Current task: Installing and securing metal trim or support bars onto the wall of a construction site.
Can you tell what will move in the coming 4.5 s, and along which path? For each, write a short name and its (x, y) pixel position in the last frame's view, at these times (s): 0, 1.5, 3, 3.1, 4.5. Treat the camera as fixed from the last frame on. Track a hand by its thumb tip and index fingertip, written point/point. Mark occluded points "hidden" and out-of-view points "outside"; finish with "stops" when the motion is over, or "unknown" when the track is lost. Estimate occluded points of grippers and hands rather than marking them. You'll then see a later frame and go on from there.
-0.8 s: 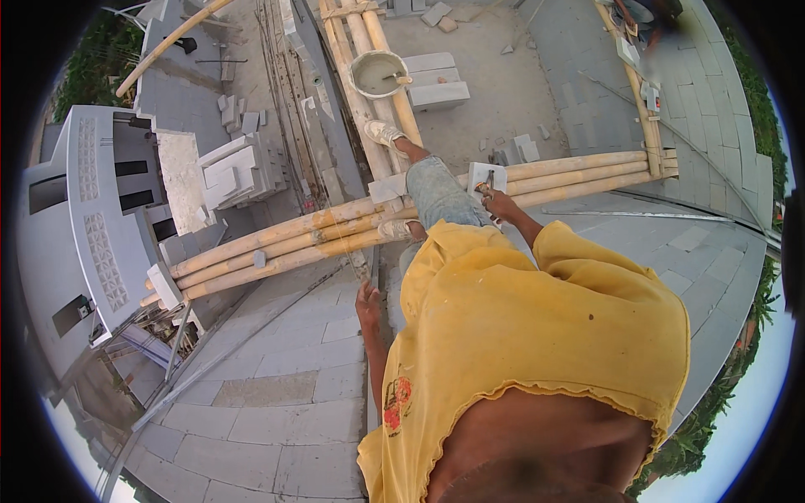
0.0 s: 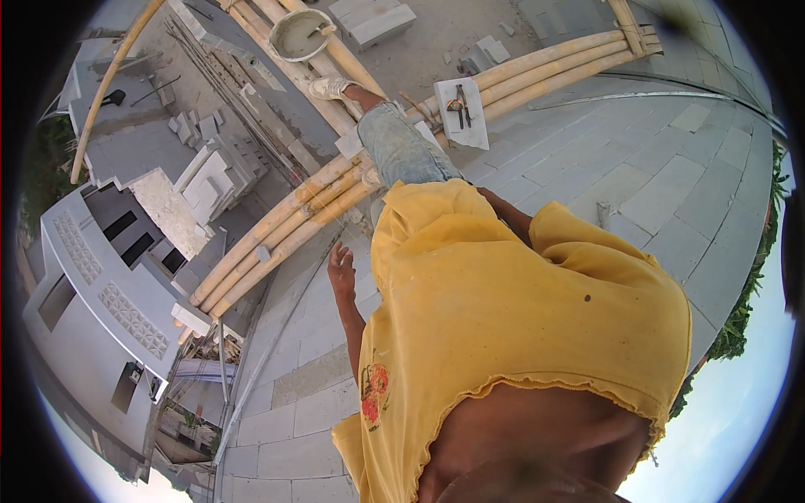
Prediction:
hand saw with orange handle: hidden outside (250, 214) (255, 219) (337, 195)
white mortar bucket: (301, 35) (301, 35) (301, 35) (301, 35) (271, 18)
left hand: (349, 254)/(339, 243) (378, 207)/(380, 210) (255, 203)/(272, 213) (264, 207)/(280, 216) (350, 196)/(358, 202)
right hand: (469, 199)/(465, 188) outside (315, 66)/(306, 60) (315, 65)/(307, 59) (249, 15)/(264, 10)

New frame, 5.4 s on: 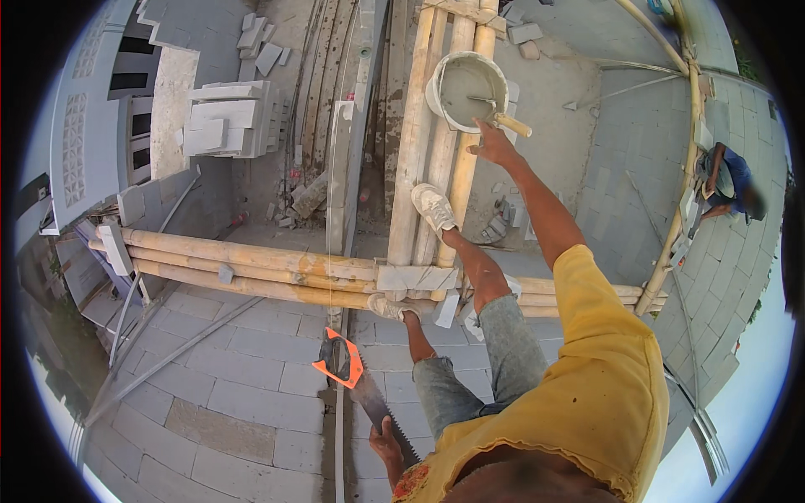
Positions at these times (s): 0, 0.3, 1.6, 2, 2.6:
hand saw with orange handle: (369, 396) (379, 385) (428, 444) (414, 422) (442, 423)
left hand: (388, 417)/(387, 419) (397, 409)/(398, 414) (402, 456)/(396, 452) (357, 487)/(346, 483) (414, 459)/(407, 447)
right hand: (470, 151)/(477, 117) (445, 159)/(449, 130) (457, 446)/(451, 432) (461, 454)/(465, 435) (472, 448)/(471, 436)

